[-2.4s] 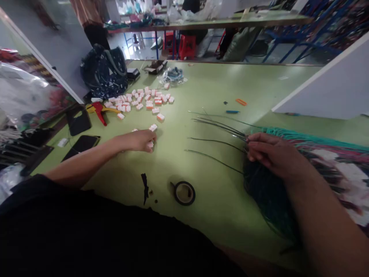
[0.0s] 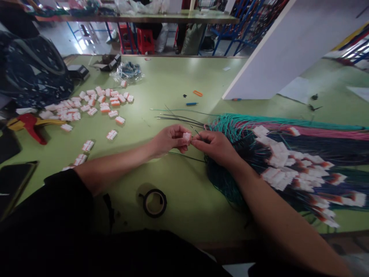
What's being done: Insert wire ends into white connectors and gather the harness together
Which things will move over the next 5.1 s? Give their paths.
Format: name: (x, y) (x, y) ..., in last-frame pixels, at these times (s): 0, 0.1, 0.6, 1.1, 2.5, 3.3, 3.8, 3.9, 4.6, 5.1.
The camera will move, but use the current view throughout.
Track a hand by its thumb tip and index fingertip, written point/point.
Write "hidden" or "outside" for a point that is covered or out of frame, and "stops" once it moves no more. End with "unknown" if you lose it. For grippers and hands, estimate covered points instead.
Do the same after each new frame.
white and orange connector: (187, 137) (187, 138) (185, 138) (186, 140) (183, 139) (175, 162) (169, 194) (169, 195) (170, 164) (176, 141)
dark green wire: (194, 138) (194, 139) (193, 139) (194, 141) (196, 147) (182, 180) (178, 218) (178, 220) (180, 185) (195, 163)
black wire: (191, 158) (191, 158) (191, 158) (191, 158) (191, 158) (175, 153) (168, 150) (167, 150) (176, 143) (184, 148)
left hand: (195, 140)/(187, 137) (195, 139)/(188, 137) (194, 140)/(187, 137) (193, 141)/(188, 137) (191, 143)/(184, 138) (176, 172)/(181, 163) (165, 202)/(174, 198) (164, 203)/(175, 200) (169, 172)/(174, 165) (177, 144)/(177, 139)
right hand: (191, 141)/(196, 147) (191, 141)/(195, 147) (190, 140)/(193, 146) (193, 135)/(192, 133) (189, 144)/(191, 147) (179, 153)/(176, 151) (181, 152)/(180, 154) (181, 153)/(179, 156) (176, 143)/(174, 146) (190, 145)/(191, 150)

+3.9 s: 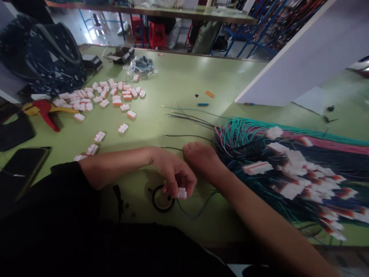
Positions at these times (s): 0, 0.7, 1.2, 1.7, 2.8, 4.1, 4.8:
white and orange connector: (182, 193) (183, 163) (189, 141) (189, 141) (181, 166) (185, 141) (186, 141)
dark green wire: (190, 218) (192, 184) (206, 164) (208, 165) (194, 194) (204, 167) (202, 170)
black wire: (176, 149) (191, 143) (197, 149) (198, 149) (196, 178) (197, 154) hidden
black wire: (187, 136) (187, 136) (187, 136) (187, 136) (187, 136) (194, 145) (192, 145)
left hand: (177, 200)/(186, 198) (182, 171)/(186, 165) (191, 144)/(190, 138) (194, 147)/(189, 139) (181, 174)/(183, 166) (186, 146)/(185, 140) (192, 145)/(187, 141)
right hand: (190, 153)/(188, 156) (190, 143)/(187, 146) (202, 146)/(203, 151) (202, 146)/(203, 151) (200, 136)/(195, 133) (198, 145)/(198, 149) (189, 144)/(189, 149)

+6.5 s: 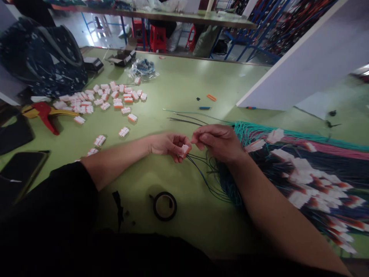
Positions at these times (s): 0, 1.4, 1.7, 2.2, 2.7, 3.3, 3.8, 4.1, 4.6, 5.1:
green wire: (193, 142) (195, 148) (195, 148) (195, 147) (198, 160) (194, 159) hidden hidden hidden hidden
black wire: (192, 118) (192, 118) (192, 118) (192, 118) (192, 118) (185, 116) (193, 141) (197, 147) stops
left hand: (186, 155)/(188, 147) (189, 149)/(187, 143) (191, 148)/(189, 143) (194, 150)/(190, 144) (187, 158)/(188, 150) (185, 158)/(189, 152) (187, 151)/(188, 141) (188, 150)/(187, 142) (190, 148)/(188, 142) (194, 149)/(190, 144)
right hand: (197, 135)/(194, 135) (198, 149)/(199, 153) (198, 149)/(199, 154) (195, 148)/(196, 151) (194, 134)/(192, 136) (191, 117)/(189, 117) (195, 141)/(194, 143) (200, 147)/(199, 150) (198, 146)/(198, 150) (194, 147)/(195, 152)

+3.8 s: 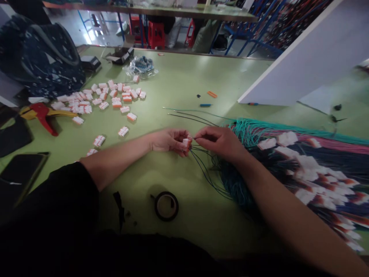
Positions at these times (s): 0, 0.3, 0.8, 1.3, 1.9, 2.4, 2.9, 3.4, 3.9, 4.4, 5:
black wire: (194, 139) (197, 146) (198, 145) (197, 145) (197, 144) (198, 143) (197, 145) (197, 149) hidden hidden hidden
teal wire: (191, 110) (191, 110) (191, 110) (191, 110) (191, 110) (191, 110) (191, 110) (190, 109) (186, 134) (200, 139) (199, 141)
left hand: (188, 150)/(189, 140) (189, 149)/(188, 140) (191, 146)/(188, 140) (195, 148)/(191, 142) (194, 146)/(191, 140) (193, 146)/(191, 139) (196, 148)/(192, 141) (194, 150)/(191, 143) (192, 145)/(192, 137) (192, 145)/(192, 137) (196, 145)/(192, 138)
right hand: (196, 140)/(194, 141) (201, 145)/(200, 149) (199, 144)/(199, 148) (195, 145)/(196, 150) (198, 143)/(197, 148) (198, 142)/(197, 147) (195, 142)/(198, 149) (197, 109)/(194, 110) (189, 138)/(184, 135) (203, 138)/(202, 142) (200, 138)/(201, 145)

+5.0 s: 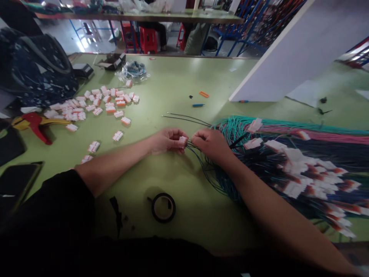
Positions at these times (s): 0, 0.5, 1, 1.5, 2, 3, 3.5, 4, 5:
white and orange connector: (183, 141) (184, 141) (185, 144) (172, 158) (172, 157) (173, 155) (173, 155) hidden hidden
multicolored wire harness bundle with connectors: (278, 158) (278, 158) (278, 158) (297, 172) (311, 184) (293, 168) (280, 171) (287, 177) (289, 176)
left hand: (189, 145)/(185, 138) (191, 146)/(186, 140) (192, 149)/(186, 143) (176, 155)/(175, 152) (241, 124)/(236, 127) (218, 125)/(221, 120) (229, 135)/(224, 131) (257, 147)/(238, 154) (252, 136)/(232, 140)
right hand: (193, 137)/(194, 144) (190, 139)/(189, 144) (187, 141)/(187, 146) (220, 161)/(212, 156) (236, 193)/(221, 188) (229, 141)/(225, 141) (280, 154)/(280, 149) (248, 130)/(260, 156) (242, 139)/(242, 146)

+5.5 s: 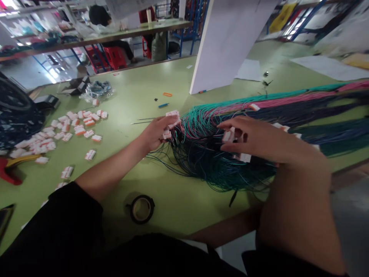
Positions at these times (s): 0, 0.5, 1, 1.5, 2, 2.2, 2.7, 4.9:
multicolored wire harness bundle with connectors: (222, 144) (222, 144) (221, 144) (222, 143) (219, 141) (219, 141) (217, 141) (210, 141)
left hand: (181, 116)/(177, 125) (182, 119)/(182, 105) (197, 135)/(187, 130) (185, 121)/(177, 130) (184, 121)/(175, 131) (185, 122)/(175, 130) (179, 113)/(177, 125) (176, 104)/(180, 123)
right hand: (221, 141)/(220, 129) (221, 140)/(221, 129) (199, 130)/(200, 126) (228, 137)/(220, 126) (227, 127)/(222, 120) (225, 123)/(226, 120) (221, 119)/(224, 120) (201, 106)/(196, 109)

